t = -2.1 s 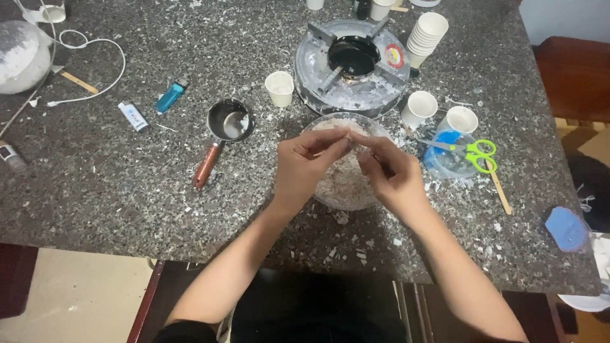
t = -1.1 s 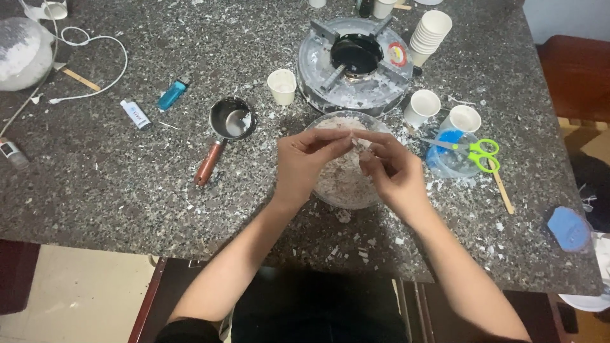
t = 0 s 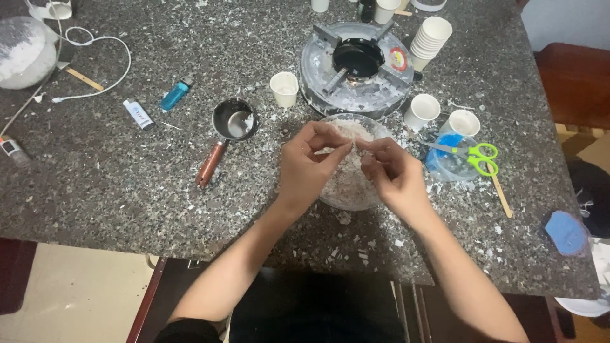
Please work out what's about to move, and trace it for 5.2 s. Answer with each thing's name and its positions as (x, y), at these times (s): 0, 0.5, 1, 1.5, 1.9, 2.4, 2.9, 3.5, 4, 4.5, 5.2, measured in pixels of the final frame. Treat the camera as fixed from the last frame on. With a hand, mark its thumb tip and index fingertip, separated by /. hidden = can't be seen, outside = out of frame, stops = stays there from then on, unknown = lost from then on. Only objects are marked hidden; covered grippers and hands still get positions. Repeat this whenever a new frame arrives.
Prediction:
slim metal craft knife: hidden hidden hidden hidden (371, 151) (406, 142) (415, 140) (433, 128) (442, 135) (430, 163) (475, 145)
left hand: (351, 147)/(339, 140) (353, 146)/(337, 135) (351, 148)/(337, 136) (353, 150)/(341, 138) (360, 149)/(348, 133) (342, 134)/(344, 131) (354, 157)/(358, 152) (313, 141)/(310, 135) (310, 147)/(318, 136) (325, 135)/(323, 110) (378, 185)/(365, 184)
right hand: (366, 158)/(357, 149) (365, 158)/(355, 143) (365, 159)/(357, 150) (368, 159)/(360, 158) (367, 153)/(354, 156) (400, 140)/(392, 122) (399, 133)/(397, 126) (423, 127)/(403, 134) (439, 142)/(419, 132) (432, 155)/(424, 163) (496, 142)/(472, 139)

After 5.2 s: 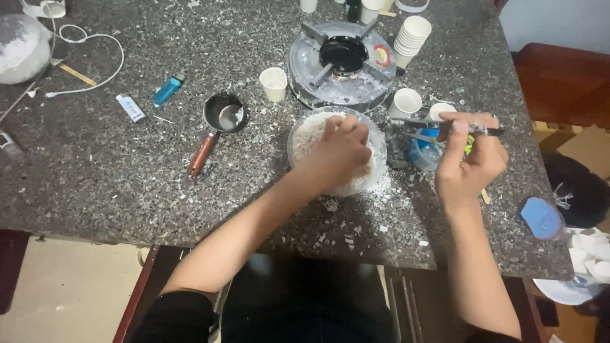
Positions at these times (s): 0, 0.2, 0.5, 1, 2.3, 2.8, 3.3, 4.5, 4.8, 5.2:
slim metal craft knife: (448, 126) (457, 117) (364, 118) (355, 123) (355, 128) (354, 128) (353, 128) (362, 120) (377, 111) (383, 108)
left hand: (365, 172)/(352, 171) (361, 149)/(358, 147) (338, 120)/(342, 114) (341, 120)/(342, 117) (345, 124)/(347, 117) (346, 128)/(348, 121) (341, 123)/(345, 117) (346, 122)/(346, 119) (345, 129)/(344, 121) (335, 145)/(327, 138)
right hand: (465, 121)/(446, 121) (473, 99)/(451, 95) (374, 116)/(359, 98) (356, 128)/(352, 113) (350, 130)/(344, 115) (354, 129)/(348, 127) (352, 130)/(344, 119) (369, 124)/(359, 110) (378, 118)/(373, 103) (383, 114)/(376, 98)

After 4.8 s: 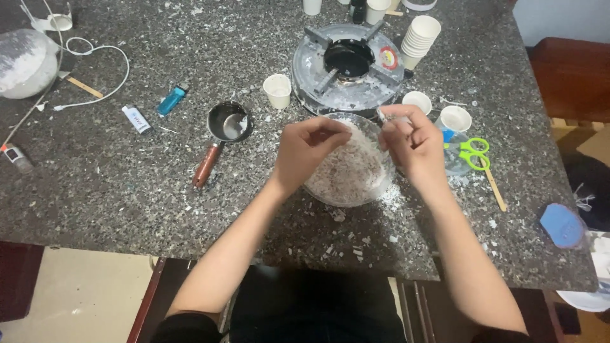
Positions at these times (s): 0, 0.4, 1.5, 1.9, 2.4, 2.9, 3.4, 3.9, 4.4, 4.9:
slim metal craft knife: (386, 119) (392, 116) (365, 138) (365, 137) (362, 143) (362, 141) (363, 141) (363, 140) (369, 133) (376, 126)
left hand: (352, 138)/(351, 130) (342, 153)/(334, 145) (354, 135)/(353, 126) (351, 133)/(354, 124) (346, 137)/(350, 129) (346, 136)/(349, 129) (350, 139)/(353, 133) (353, 138)/(355, 133) (354, 138)/(356, 129) (325, 125)/(328, 125)
right hand: (387, 126)/(381, 110) (392, 122)/(384, 106) (364, 143)/(354, 123) (364, 144)/(356, 123) (357, 147)/(349, 128) (360, 147)/(349, 128) (360, 146)/(351, 136) (361, 146)/(353, 136) (359, 143)/(350, 138) (381, 133)/(370, 133)

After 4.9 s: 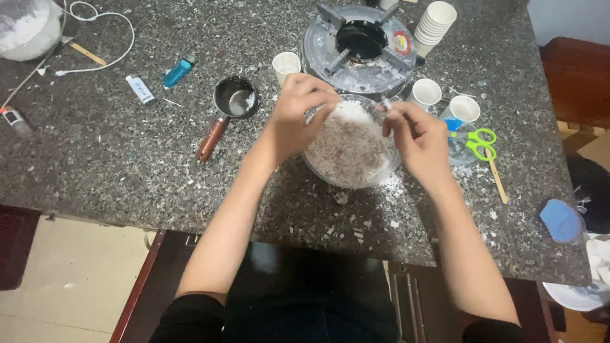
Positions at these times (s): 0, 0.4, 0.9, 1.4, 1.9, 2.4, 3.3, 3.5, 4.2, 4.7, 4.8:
slim metal craft knife: (387, 106) (444, 98) (397, 112) (401, 112) (411, 113) (446, 117) (372, 124) stops
left hand: (335, 103)/(338, 104) (297, 123)/(304, 111) (335, 120)/(333, 89) (323, 123)/(333, 102) (331, 155)/(330, 148) (355, 164)/(352, 157) (361, 122)/(365, 121) stops
right hand: (392, 113)/(380, 113) (447, 93)/(434, 106) (405, 98)/(394, 116) (421, 94)/(403, 106) (430, 97)/(418, 107) (467, 101)/(433, 112) (375, 129)/(369, 118) (377, 132)/(373, 118) (375, 134)/(370, 122) (373, 132)/(370, 129) (373, 132)/(370, 129)

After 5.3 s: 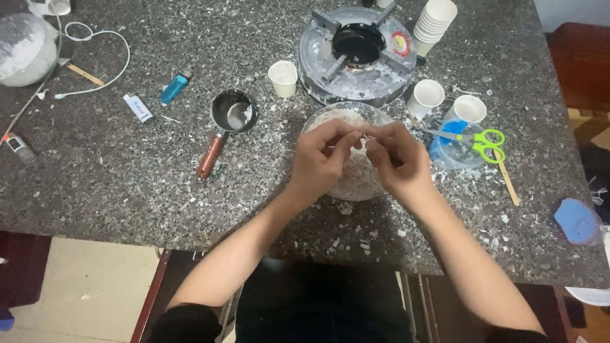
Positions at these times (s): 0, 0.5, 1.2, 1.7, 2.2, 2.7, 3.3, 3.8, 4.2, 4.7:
slim metal craft knife: (369, 138) (370, 135) (370, 138) (370, 137) (370, 136) (369, 135) (366, 139) (368, 139) (370, 139) (387, 129)
right hand: (370, 144)/(366, 137) (373, 139)/(367, 134) (372, 144)/(365, 139) (372, 143)/(365, 141) (374, 138)/(365, 142) (375, 141)/(363, 124) (369, 145)/(362, 138) (371, 143)/(360, 125) (374, 141)/(364, 133) (387, 136)/(379, 109)

